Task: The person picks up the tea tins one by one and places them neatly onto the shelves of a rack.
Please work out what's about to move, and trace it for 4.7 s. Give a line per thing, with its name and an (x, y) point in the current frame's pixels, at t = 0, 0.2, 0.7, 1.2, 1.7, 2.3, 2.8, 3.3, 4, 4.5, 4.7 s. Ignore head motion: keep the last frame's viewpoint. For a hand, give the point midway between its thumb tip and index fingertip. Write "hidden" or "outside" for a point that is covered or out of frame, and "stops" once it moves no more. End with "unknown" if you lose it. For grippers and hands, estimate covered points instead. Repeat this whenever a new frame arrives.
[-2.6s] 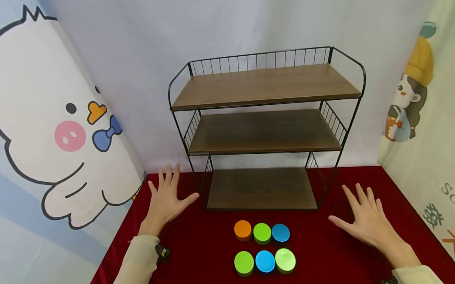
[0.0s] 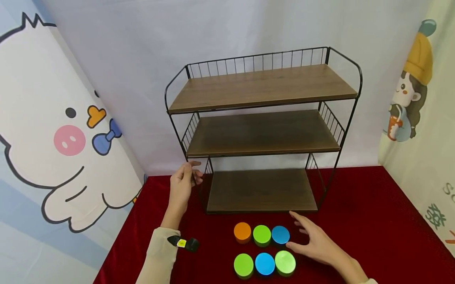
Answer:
blue round tea tin: (280, 236) (280, 236) (280, 236) (280, 236) (280, 235) (282, 222) (283, 208) (281, 194) (283, 160) (287, 137) (288, 132)
right hand: (281, 221) (279, 223) (276, 226) (274, 228) (274, 227) (277, 217) (276, 203) (277, 190) (279, 160) (281, 138) (283, 132)

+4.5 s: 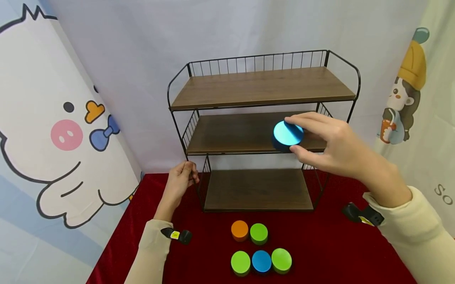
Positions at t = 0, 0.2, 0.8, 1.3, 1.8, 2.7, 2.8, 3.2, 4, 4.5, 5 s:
blue round tea tin: (288, 136) (289, 131) (294, 111) (302, 90) (310, 81) (306, 82) stops
left hand: (193, 165) (193, 164) (193, 164) (193, 165) (193, 165) (193, 165) (193, 165) (195, 165) (195, 169) (196, 172) (197, 175)
right hand: (282, 136) (284, 131) (290, 112) (296, 93) (304, 83) (299, 83) (299, 84) (297, 86) (311, 91) (302, 131) (276, 176)

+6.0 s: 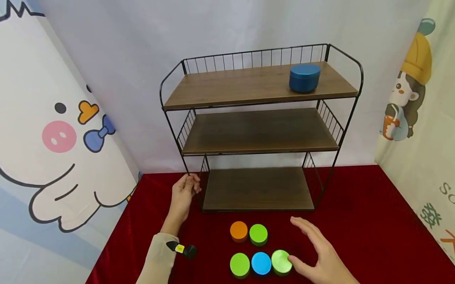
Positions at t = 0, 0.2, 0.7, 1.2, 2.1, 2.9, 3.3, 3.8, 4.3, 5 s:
green round tea tin: (282, 263) (282, 263) (282, 263) (282, 263) (282, 263) (282, 263) (280, 263) (280, 264) (284, 259) (287, 230)
right hand: (283, 231) (284, 236) (289, 248) (289, 253) (278, 256) (272, 257) (269, 255) (269, 256) (274, 253) (277, 224)

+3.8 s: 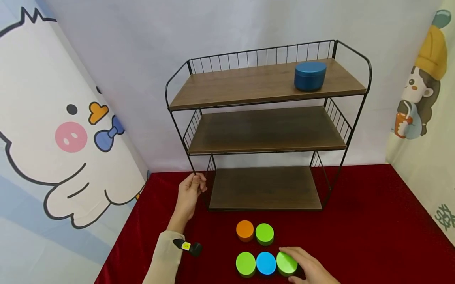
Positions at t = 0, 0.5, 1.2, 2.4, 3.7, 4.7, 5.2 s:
green round tea tin: (287, 263) (290, 259) (293, 229) (261, 172) (227, 118) (214, 86) (212, 80)
right hand: (275, 256) (280, 252) (283, 224) (254, 172) (222, 121) (212, 92) (209, 86)

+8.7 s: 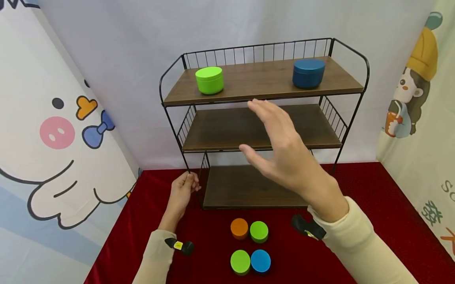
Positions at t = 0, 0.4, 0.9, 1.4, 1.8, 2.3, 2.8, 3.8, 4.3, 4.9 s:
green round tea tin: (259, 231) (259, 231) (259, 231) (259, 231) (259, 231) (259, 231) (259, 231) (258, 232) (259, 232) (266, 223)
right hand: (241, 129) (254, 166) (263, 196) (264, 218) (260, 225) (258, 226) (254, 226) (252, 227) (252, 226) (259, 218)

